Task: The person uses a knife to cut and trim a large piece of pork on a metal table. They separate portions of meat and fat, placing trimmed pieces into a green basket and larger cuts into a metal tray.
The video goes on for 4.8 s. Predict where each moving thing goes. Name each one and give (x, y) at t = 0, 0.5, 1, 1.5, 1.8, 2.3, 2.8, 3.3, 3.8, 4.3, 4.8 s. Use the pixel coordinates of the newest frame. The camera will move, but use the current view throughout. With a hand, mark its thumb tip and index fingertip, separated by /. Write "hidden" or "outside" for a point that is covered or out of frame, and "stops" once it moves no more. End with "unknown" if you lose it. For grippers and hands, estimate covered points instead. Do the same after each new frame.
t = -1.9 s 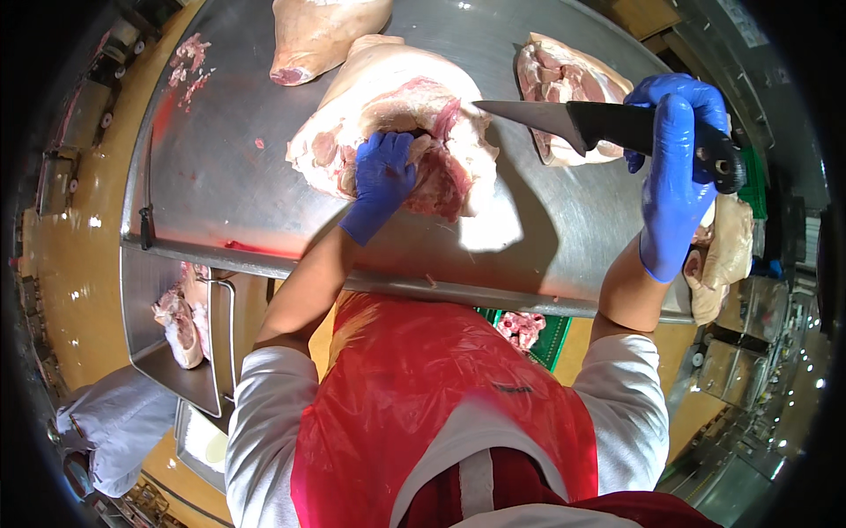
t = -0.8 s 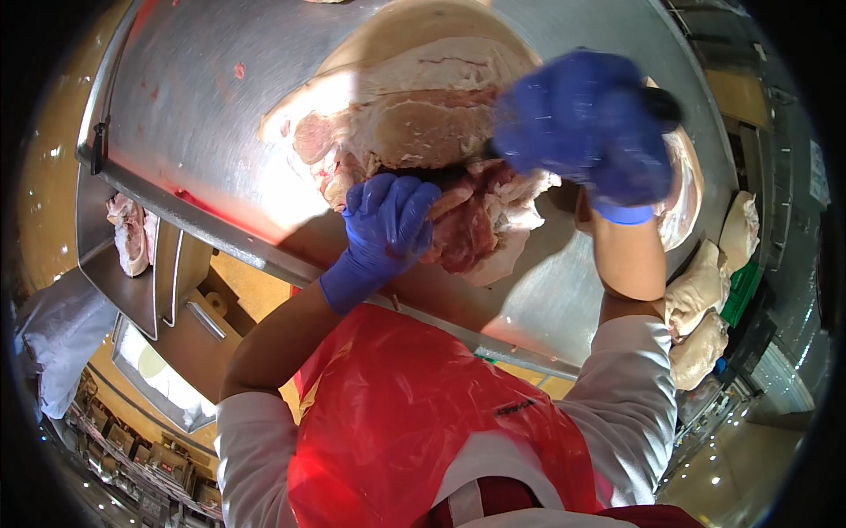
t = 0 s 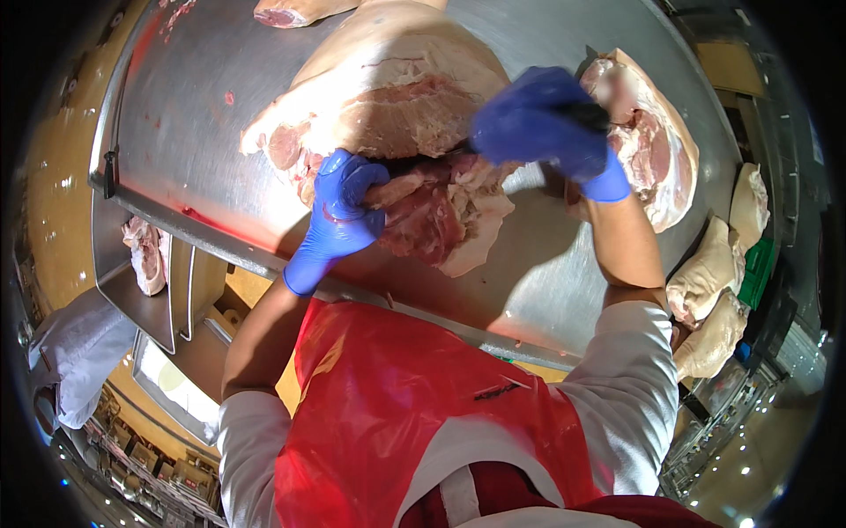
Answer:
black-handled butcher knife: (471, 144) (517, 150) (520, 218) (499, 236) (490, 245) (466, 265) (376, 248) (334, 239) (344, 255) (303, 264) (399, 259)
large skin-on pork leg: (394, 125) (397, 130) (402, 133) (404, 121) (409, 124) (415, 131) (416, 131) (412, 138) (405, 129) (391, 139) (385, 138)
meaty pork bone: (397, 191) (397, 189) (391, 184) (393, 168) (401, 179) (410, 190) (384, 180) (379, 187) (343, 148) (320, 162) (326, 227)
left hand: (376, 202)/(381, 180) (368, 201)/(375, 182) (363, 185)/(372, 171) (364, 170)/(372, 155) (377, 174)/(386, 157) (397, 174)/(418, 169) (372, 158)/(386, 156) (371, 161)/(379, 160) (325, 130)/(332, 112) (302, 146)/(303, 130) (302, 212)/(303, 227)
right hand: (514, 127)/(505, 138) (605, 114)/(605, 155) (616, 215)/(594, 249) (591, 260)/(555, 280) (580, 268)/(568, 255) (458, 296)/(471, 293) (359, 269)/(400, 235) (315, 248)/(359, 215) (330, 270)/(367, 240) (302, 289)/(318, 258) (411, 301)/(404, 265)

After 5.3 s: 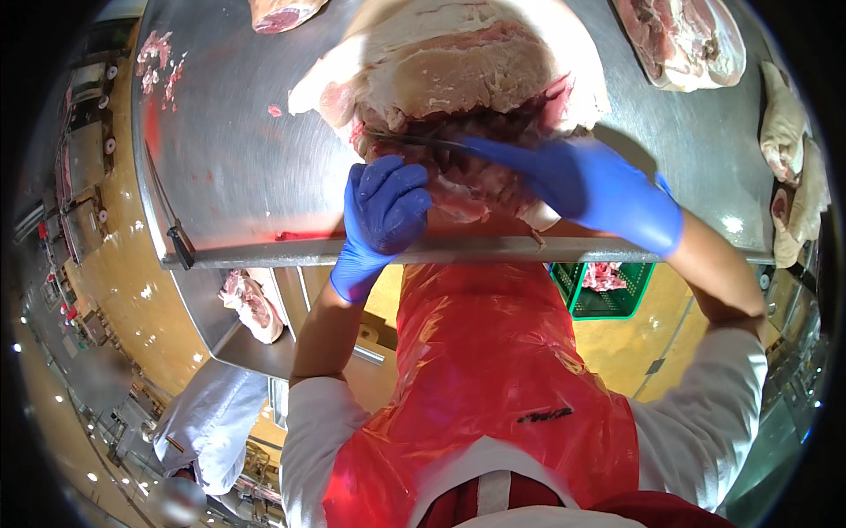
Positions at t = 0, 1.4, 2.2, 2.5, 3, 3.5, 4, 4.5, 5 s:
black-handled butcher knife: (473, 148) (510, 175) (530, 115) (500, 151) (564, 218) (392, 183) (695, 261) (652, 380) (620, 118)
meaty pork bone: (447, 195) (431, 191) (432, 179) (443, 199) (402, 238) (378, 235) (589, 331) (659, 307) hidden
left hand: (411, 197)/(418, 202) (437, 218)/(440, 218) (433, 175)/(411, 164) (447, 191)/(428, 176) (387, 229)/(403, 206) (365, 245)/(364, 216) (504, 328)/(538, 309) (585, 300)/(605, 288) (326, 146)/(341, 115)
right hand: (535, 189)/(478, 151) (555, 226)/(501, 179) (582, 176)/(505, 125) (552, 180)/(479, 155) (558, 244)/(510, 191) (416, 220)/(395, 176) (690, 278)/(691, 263) (650, 371)/(648, 365) (619, 119)/(618, 128)

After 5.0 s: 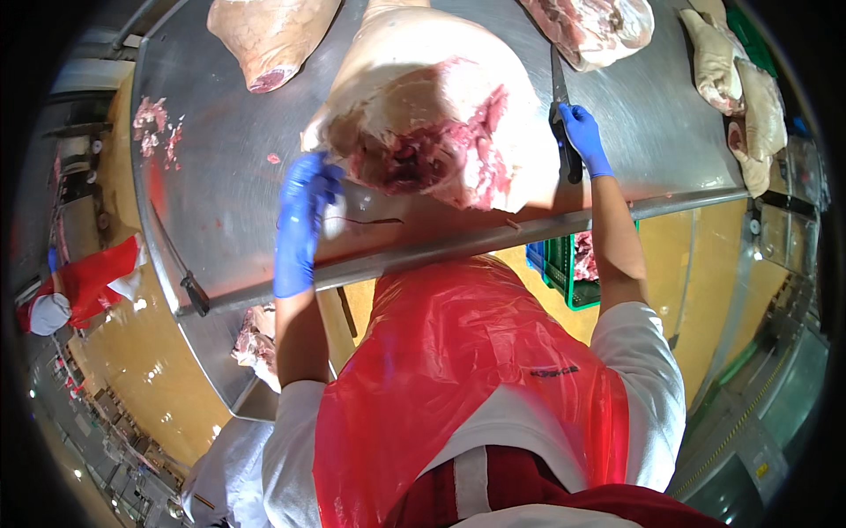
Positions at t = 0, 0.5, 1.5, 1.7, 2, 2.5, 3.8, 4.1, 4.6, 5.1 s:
black-handled butcher knife: (562, 108) (544, 80) hidden hidden hidden hidden (554, 108) (558, 103) (562, 112) (558, 103)
large skin-on pork leg: (426, 108) (420, 87) (245, 357) (240, 403) (243, 400) (253, 340) (265, 330) stops
skin-on pork leg: (271, 33) (271, 33) (271, 33) (271, 33) (271, 33) (271, 33) (271, 33) (271, 33) (309, 10) (293, 54)
left hand: (326, 172)/(334, 148) (384, 5)/(409, 21) (264, 408)/(251, 381) (279, 447)/(272, 428) (286, 440)/(283, 428) (263, 357)/(269, 347) (378, 277)/(384, 272) (421, 141)/(420, 133) outside (394, 72)/(388, 63)
right hand: (559, 109)/(562, 117) (523, 162)/(505, 144) (200, 274)/(189, 264) (191, 341)/(191, 349) (213, 384)/(216, 379) (239, 345)/(231, 327) (536, 150)/(552, 128) (552, 128)/(566, 113) (556, 132)/(570, 132) (556, 124)/(571, 128)

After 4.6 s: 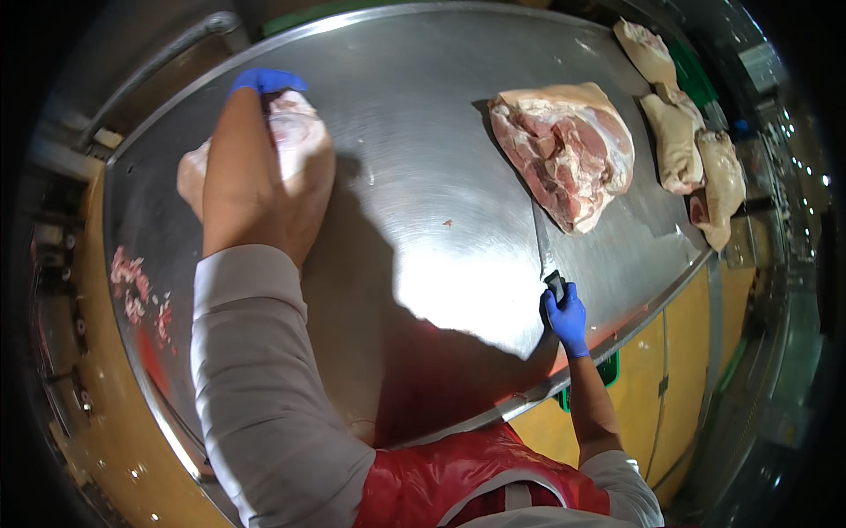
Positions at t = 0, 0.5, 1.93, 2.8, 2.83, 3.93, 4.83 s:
black-handled butcher knife: (551, 273) (546, 260) (455, 364) (407, 411) (403, 406) (373, 407) (388, 435)
skin-on pork leg: (284, 165) (280, 244) (329, 390) (335, 394) (333, 394) (334, 358) (328, 395)
left hand: (302, 82)/(292, 84) (397, 271)/(390, 263) (328, 412)/(305, 412) (354, 405)/(354, 412) (353, 405)/(353, 412) (335, 367)/(322, 367) (298, 394)/(285, 391)
right hand: (545, 290)/(557, 285) (545, 281)/(557, 279) (423, 352)/(430, 339) (424, 423)/(382, 406) (428, 423)/(389, 403) (406, 421)/(367, 405) (412, 448)/(371, 431)

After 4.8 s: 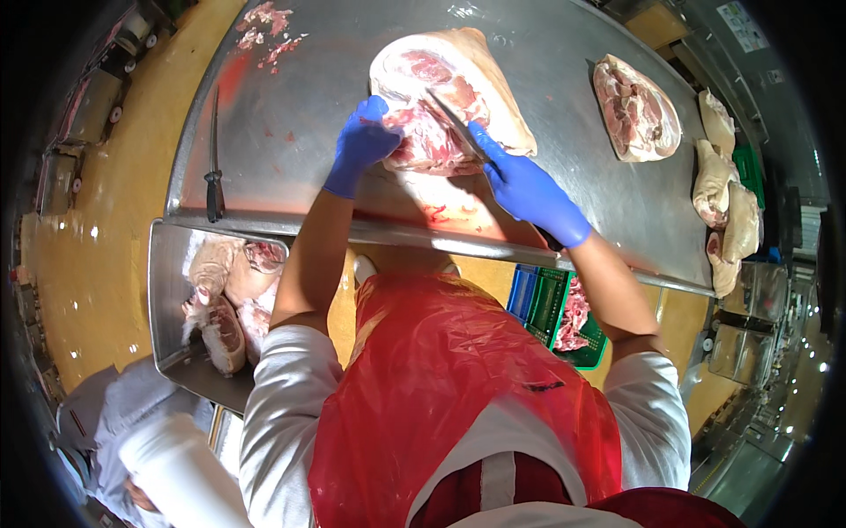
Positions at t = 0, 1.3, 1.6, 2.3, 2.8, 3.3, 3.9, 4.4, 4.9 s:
black-handled butcher knife: (478, 149) (495, 168) (534, 135) (504, 112) (463, 113) (471, 102) (479, 96) (531, 139) (575, 108)
left hand: (392, 122)/(384, 114) (410, 131)/(393, 112) (407, 108)/(384, 91) (394, 90)/(367, 61) (433, 54)/(414, 34) (430, 49)/(414, 37) (415, 52)/(414, 50) (452, 56)/(439, 41) (428, 51)/(412, 33)
right hand: (490, 174)/(471, 133) (501, 181)/(491, 140) (528, 135)/(534, 111) (536, 130)/(501, 99) (461, 114)/(422, 99) (516, 156)/(532, 81) (488, 77)/(494, 93) (563, 140)/(563, 156) (669, 143)/(625, 137)

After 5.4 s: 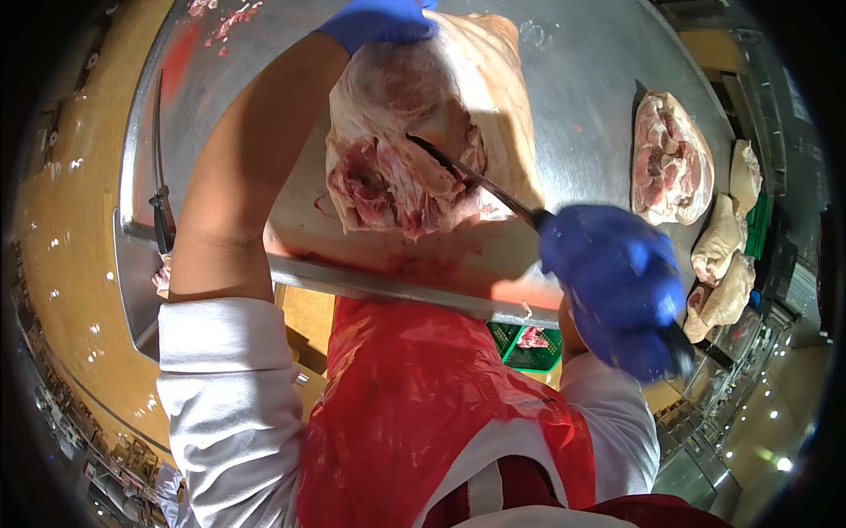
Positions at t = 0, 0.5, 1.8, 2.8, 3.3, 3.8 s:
black-handled butcher knife: (542, 220) (584, 275) (554, 243) (576, 147) (575, 132) (549, 109)
skin-on pork leg: (430, 125) (437, 134) (465, 132) (503, 160) (470, 145) (471, 146)
left hand: (423, 28)/(415, 20) (397, 14)/(398, 10) (461, 30)/(463, 22) (511, 17)/(538, 15) (510, 116)/(532, 79) (518, 111)/(544, 74)
right hand: (645, 376)/(594, 307) (592, 276)/(582, 276) (643, 328)/(608, 314) (678, 120)/(663, 150) (645, 43)/(647, 85) (613, 13)/(622, 53)

